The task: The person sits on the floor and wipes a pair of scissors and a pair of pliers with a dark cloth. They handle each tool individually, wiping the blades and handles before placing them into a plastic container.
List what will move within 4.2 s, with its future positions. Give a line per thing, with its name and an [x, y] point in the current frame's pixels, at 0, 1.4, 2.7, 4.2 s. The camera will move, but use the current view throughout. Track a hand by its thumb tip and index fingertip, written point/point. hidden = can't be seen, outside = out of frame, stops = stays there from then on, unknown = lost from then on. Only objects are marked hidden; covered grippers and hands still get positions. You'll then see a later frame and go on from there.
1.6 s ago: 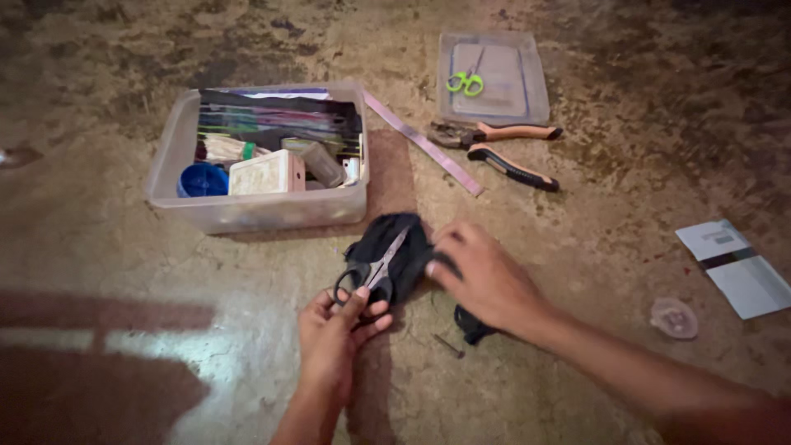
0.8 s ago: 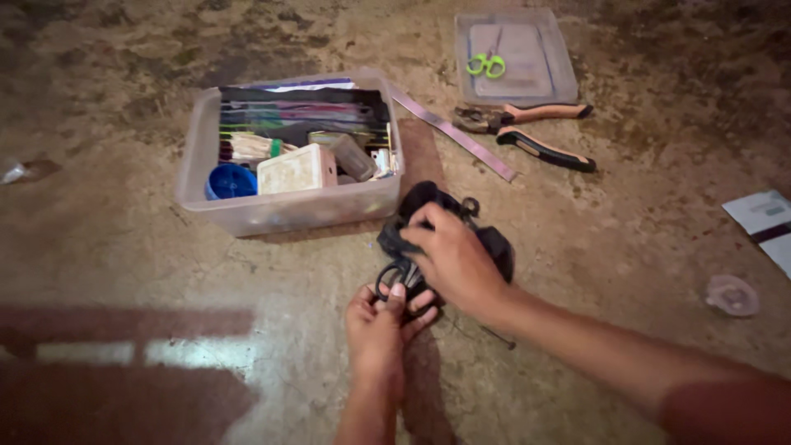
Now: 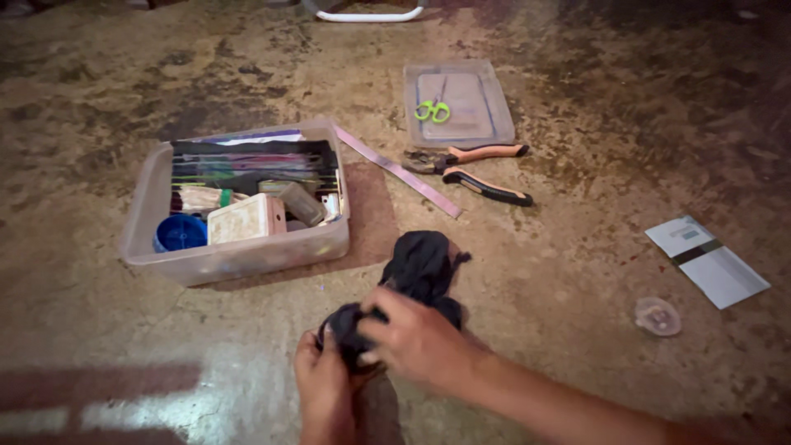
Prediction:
black-handled scissors: [329, 334] [356, 318] [354, 325] [356, 333]
dark cloth: [408, 284] [426, 276] [447, 270] [443, 284]
left hand: [329, 327]/[341, 328] [371, 351]/[332, 315] [320, 310]/[346, 348] [315, 323]/[353, 346]
right hand: [377, 347]/[369, 329] [388, 291]/[392, 278] [401, 274]/[398, 259] [396, 290]/[386, 284]

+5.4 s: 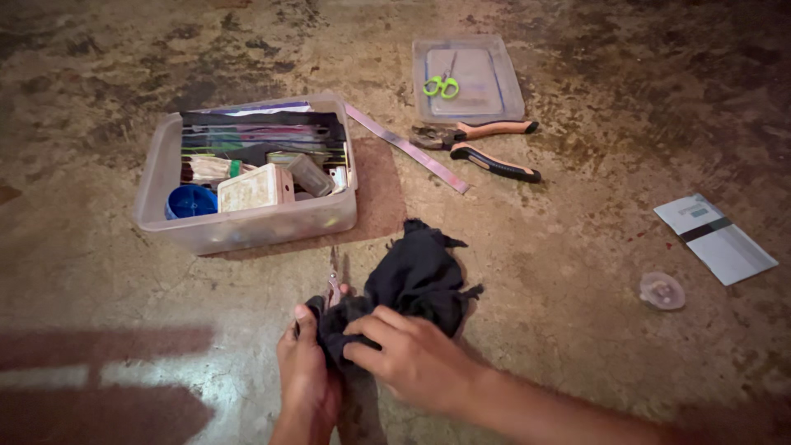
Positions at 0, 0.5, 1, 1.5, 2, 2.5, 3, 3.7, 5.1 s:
black-handled scissors: [334, 293] [342, 308] [350, 311] [358, 315] [349, 314] [367, 314] [365, 314] [352, 311] [365, 303]
dark cloth: [408, 284] [418, 287] [408, 292] [432, 270] [428, 271] [427, 265] [427, 267] [426, 274] [439, 262]
left hand: [303, 307]/[336, 298] [317, 311]/[349, 309] [322, 323]/[338, 293] [318, 313]/[317, 309] [333, 307]/[332, 314] [336, 306]/[330, 316] [333, 309]/[330, 318] [334, 307]/[339, 306] [354, 301]/[363, 312]
right hand: [377, 367]/[353, 349] [380, 389]/[362, 353] [335, 397]/[333, 339] [402, 309]/[413, 287] [388, 321]/[377, 302] [403, 305]/[381, 290] [431, 324]/[410, 312] [401, 343]/[400, 306] [429, 320]/[414, 304]

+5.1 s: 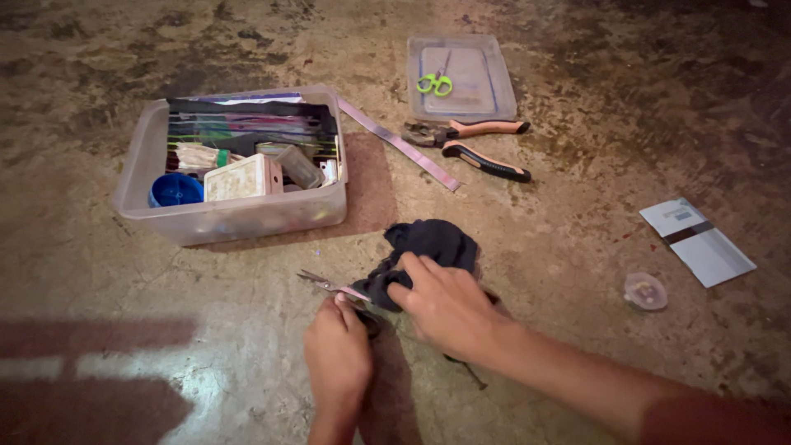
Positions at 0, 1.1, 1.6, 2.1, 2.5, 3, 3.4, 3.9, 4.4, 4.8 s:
black-handled scissors: [352, 298] [341, 300] [349, 299] [337, 308] [351, 313] [359, 266] [370, 254] [361, 308] [358, 279] [354, 317]
dark cloth: [428, 257] [426, 270] [420, 297] [423, 270] [427, 272] [426, 273] [427, 274] [424, 278] [422, 293] [419, 291]
left hand: [341, 296]/[350, 307] [335, 297]/[352, 311] [322, 301]/[335, 337] [321, 309]/[338, 340] [367, 320]/[363, 366] [359, 340]/[333, 327] [361, 333]/[346, 339] [360, 328]/[344, 332] [341, 327]/[336, 328] [341, 319]/[355, 345]
right hand: [416, 315]/[402, 299] [403, 345]/[391, 318] [403, 279]/[394, 267] [356, 297]/[356, 285] [373, 306]/[367, 298] [372, 316]/[368, 297] [369, 301]/[359, 285] [369, 283]/[358, 277] [389, 325]/[383, 309] [356, 281]/[369, 263]

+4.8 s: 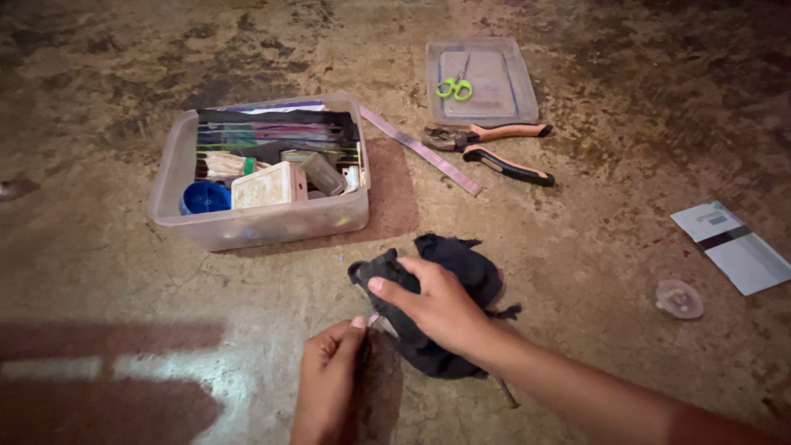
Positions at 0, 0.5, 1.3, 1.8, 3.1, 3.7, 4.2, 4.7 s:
black-handled scissors: [373, 321] [376, 335] [379, 332] [377, 331] [380, 302] [359, 306] [383, 311] [378, 300]
dark cloth: [439, 297] [447, 296] [453, 277] [455, 272] [477, 274] [464, 276] [461, 288] [483, 261]
left hand: [360, 323]/[374, 349] [389, 383]/[349, 300] [390, 368]/[369, 282] [389, 365]/[361, 278] [376, 325]/[349, 311] [363, 316]/[347, 317] [338, 315]/[359, 326] [346, 314]/[353, 317]
right hand: [376, 286]/[389, 268] [403, 317]/[396, 286] [442, 335]/[423, 309] [426, 318]/[414, 304] [424, 295]/[403, 280] [410, 316]/[387, 293] [425, 245]/[427, 222] [479, 201]/[491, 186]

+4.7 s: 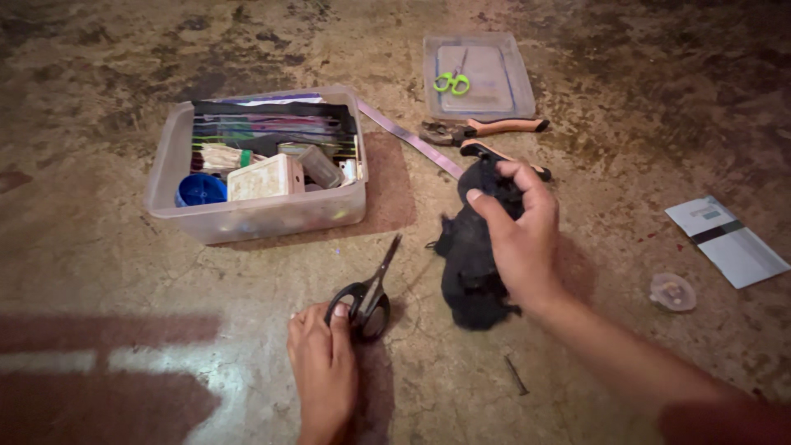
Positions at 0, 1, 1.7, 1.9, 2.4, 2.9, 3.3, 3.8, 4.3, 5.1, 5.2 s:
black-handled scissors: [371, 294] [362, 304] [359, 303] [348, 301] [378, 330] [406, 324] [421, 301] [364, 289] [338, 279] [374, 265] [367, 288]
dark cloth: [476, 253] [466, 276] [470, 278] [456, 270] [461, 268] [500, 249] [506, 243] [473, 272] [455, 270] [450, 290] [450, 298]
left hand: [339, 309]/[346, 311] [331, 313]/[341, 326] [334, 316]/[341, 323] [327, 311]/[337, 327] [379, 344]/[366, 320] [407, 381]/[371, 310] [413, 308]/[397, 296] [369, 285]/[368, 287] [329, 268]/[321, 265] [374, 263]/[367, 252] [360, 279]/[347, 266]
right hand: [471, 194]/[484, 178] [399, 313]/[364, 289] [398, 309]/[358, 293] [410, 319]/[362, 303] [415, 311]/[372, 293] [479, 281]/[444, 248] [482, 272]/[451, 242] [392, 302]/[385, 272] [402, 286]/[392, 253] [407, 261]/[420, 261] [406, 272]/[418, 274]

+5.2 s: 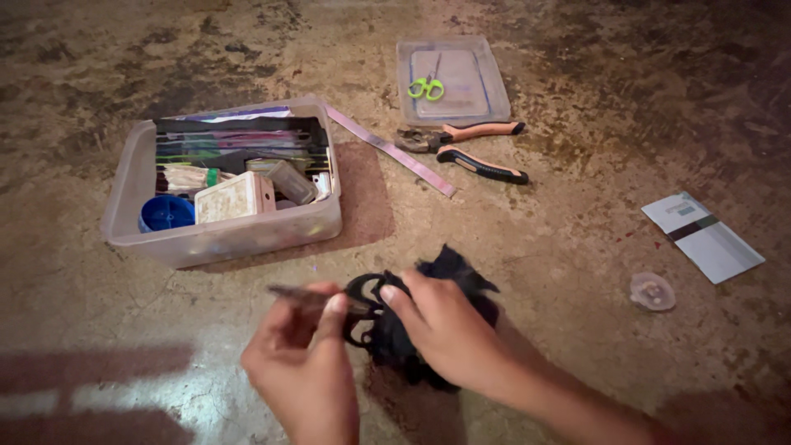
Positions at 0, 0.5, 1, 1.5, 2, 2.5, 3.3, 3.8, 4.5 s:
black-handled scissors: [346, 305] [323, 313] [331, 311] [339, 308] [307, 318] [327, 329] [338, 336] [320, 337] [330, 337]
dark cloth: [433, 311] [442, 306] [435, 304] [429, 338] [413, 362] [429, 339] [428, 347] [425, 345] [423, 340]
left hand: [339, 297]/[325, 283] [316, 293]/[315, 281] [325, 294]/[326, 284] [323, 310]/[315, 299] [291, 311]/[283, 301] [312, 323]/[303, 316] [324, 333]/[326, 327] [324, 336]/[325, 329] [306, 330]/[324, 338]
right hand: [387, 287]/[400, 288] [392, 348]/[364, 326] [393, 332]/[364, 309] [363, 366]/[358, 329] [419, 335]/[385, 304] [374, 377]/[354, 347] [402, 368]/[364, 361] [389, 368]/[345, 347] [388, 367]/[349, 347]

